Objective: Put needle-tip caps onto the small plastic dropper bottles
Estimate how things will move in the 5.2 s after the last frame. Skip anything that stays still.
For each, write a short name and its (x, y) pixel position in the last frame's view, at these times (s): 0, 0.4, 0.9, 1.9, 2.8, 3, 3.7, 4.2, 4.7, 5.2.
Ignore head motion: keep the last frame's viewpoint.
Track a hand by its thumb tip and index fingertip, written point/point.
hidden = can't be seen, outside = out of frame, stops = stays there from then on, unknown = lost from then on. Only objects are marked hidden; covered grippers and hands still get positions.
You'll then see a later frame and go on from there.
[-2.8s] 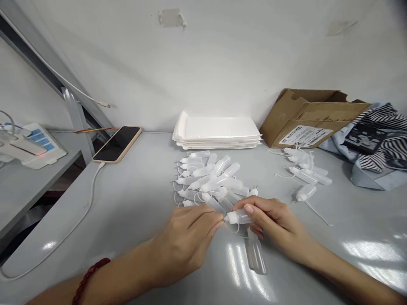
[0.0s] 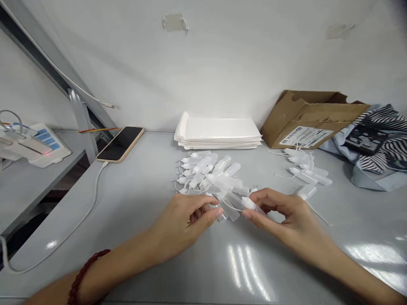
small translucent dropper bottle: (256, 208) (254, 219) (251, 225) (252, 225) (252, 228) (251, 225) (252, 226) (250, 229) (255, 228) (261, 224)
left hand: (219, 209)/(222, 210) (217, 208)/(219, 217) (222, 217)/(226, 228) (222, 216)/(226, 227) (220, 225)/(223, 239) (222, 224)/(226, 235) (223, 222)/(223, 236) (222, 225)/(224, 239) (223, 224)/(222, 237) (221, 222)/(228, 225)
right hand: (246, 211)/(249, 212) (242, 223)/(244, 217) (241, 231)/(239, 225) (241, 233)/(240, 226) (243, 236)/(235, 228) (242, 232)/(235, 226) (244, 234)/(237, 225) (241, 236)/(234, 229) (245, 235)/(239, 226) (249, 229)/(244, 220)

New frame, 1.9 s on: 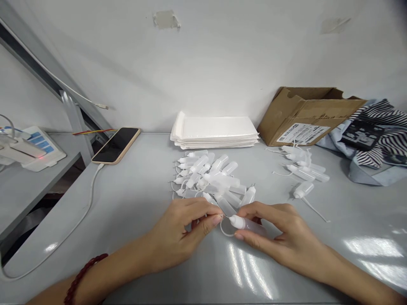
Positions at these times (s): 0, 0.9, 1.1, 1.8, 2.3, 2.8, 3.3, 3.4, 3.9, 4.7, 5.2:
small translucent dropper bottle: (247, 225) (247, 228) (247, 225) (248, 226) (246, 230) (250, 229) (256, 225) (254, 225) (247, 227) hidden hidden
small translucent dropper bottle: (303, 190) (303, 190) (303, 190) (303, 190) (303, 190) (303, 190) (303, 190) (303, 190) (303, 190) (301, 189) (255, 205)
left hand: (218, 217)/(222, 227) (217, 226)/(219, 239) (218, 224)/(223, 235) (219, 222)/(219, 236) (219, 226)/(220, 239) (219, 225)/(219, 237) (217, 223)/(224, 226) (219, 225)/(226, 229) (219, 226)/(219, 238) (190, 170)/(190, 178) (220, 215)/(223, 203)
right hand: (238, 233)/(237, 226) (240, 236)/(232, 228) (239, 232)/(231, 226) (240, 234)/(234, 225) (238, 236)/(231, 229) (241, 235)/(235, 226) (245, 228)/(240, 220) (243, 231)/(238, 222) (237, 240)/(230, 222) (309, 190)/(295, 192) (247, 208)/(259, 209)

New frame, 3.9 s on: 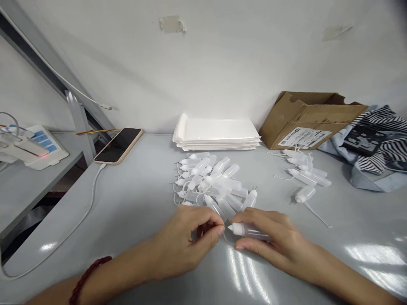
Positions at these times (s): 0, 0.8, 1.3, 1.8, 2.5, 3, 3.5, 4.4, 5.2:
small translucent dropper bottle: (305, 194) (302, 193) (256, 209) (254, 217) (251, 226) (247, 234) (248, 237) (246, 242) (245, 245)
left hand: (220, 229)/(220, 241) (192, 172)/(192, 180) (221, 218)/(224, 206) (222, 231)/(222, 241) (220, 216)/(220, 223) (225, 226)/(225, 237) (225, 227)/(225, 239) (223, 238)/(227, 244) (224, 241)/(226, 249)
right hand: (238, 244)/(231, 226) (310, 195)/(296, 196) (248, 211)/(260, 213) (247, 216)/(258, 221) (244, 229)/(239, 233) (240, 240)/(230, 239) (241, 243)/(230, 240) (238, 246)/(235, 249) (240, 249)/(236, 253)

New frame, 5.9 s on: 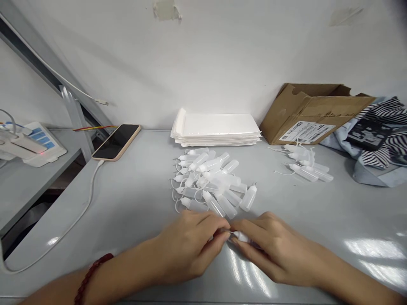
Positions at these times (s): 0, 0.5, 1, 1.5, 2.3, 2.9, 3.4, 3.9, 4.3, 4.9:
small translucent dropper bottle: (245, 238) (244, 246) (242, 248) (249, 238) (241, 244) (217, 176) stops
small translucent dropper bottle: (304, 173) (304, 173) (304, 173) (304, 173) (304, 173) (304, 173) (304, 173) (302, 171) (301, 169) (275, 211)
left hand: (224, 235)/(229, 236) (226, 241)/(226, 252) (224, 244)/(224, 256) (226, 236)/(228, 240) (222, 243)/(225, 254) (201, 183)/(200, 198) (195, 174)/(196, 169) (207, 213)/(221, 204) (207, 211)/(220, 203) (215, 223)/(228, 204)
right hand: (237, 241)/(235, 245) (238, 249)/(236, 255) (234, 250)/(238, 260) (239, 239)/(236, 241) (232, 245)/(239, 252) (249, 182)/(255, 166) (258, 177)/(252, 171) (292, 164)/(294, 158) (292, 168)/(288, 169) (261, 183)/(262, 187)

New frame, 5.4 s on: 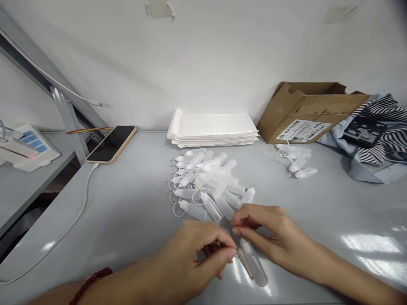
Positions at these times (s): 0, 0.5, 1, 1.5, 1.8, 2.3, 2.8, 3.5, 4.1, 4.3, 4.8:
small translucent dropper bottle: (254, 261) (236, 263) (254, 255) (255, 237) (251, 232) (247, 237) (247, 237) (248, 237) (248, 236) (247, 236) (246, 239)
left hand: (233, 252)/(233, 265) (228, 235)/(233, 245) (221, 221)/(226, 224) (217, 219)/(230, 219) (222, 225)/(227, 232) (226, 229)/(235, 232) (225, 228)/(234, 228) (226, 226)/(236, 229) (225, 229)/(236, 232) (226, 230)/(237, 232) (221, 232)/(239, 237)
right hand: (237, 227)/(237, 237) (231, 241)/(220, 225) (239, 247)/(228, 216) (238, 224)/(231, 232) (236, 230)/(226, 224) (236, 230)/(228, 218) (239, 232)/(230, 221) (240, 230)/(230, 221) (240, 229)/(230, 220) (239, 230)/(232, 223) (238, 234)/(233, 224)

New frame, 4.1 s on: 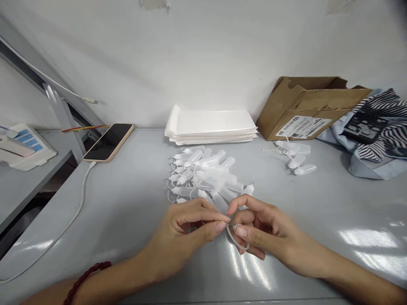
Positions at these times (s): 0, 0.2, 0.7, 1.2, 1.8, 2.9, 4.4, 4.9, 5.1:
small translucent dropper bottle: (245, 234) (244, 234) (244, 237) (245, 237) (243, 241) (226, 194) stops
small translucent dropper bottle: (246, 195) (246, 195) (246, 195) (246, 195) (246, 195) (251, 204) (249, 209) stops
left hand: (222, 227)/(234, 229) (223, 228)/(235, 230) (219, 229)/(236, 235) (220, 231)/(235, 231) (221, 238)/(231, 245) (198, 202)/(208, 200) (215, 224)/(226, 227) stops
right hand: (237, 226)/(228, 218) (236, 227)/(229, 220) (235, 232)/(231, 222) (236, 234)/(234, 225) (229, 244)/(234, 232) (262, 207)/(242, 203) (254, 217)/(254, 205) stops

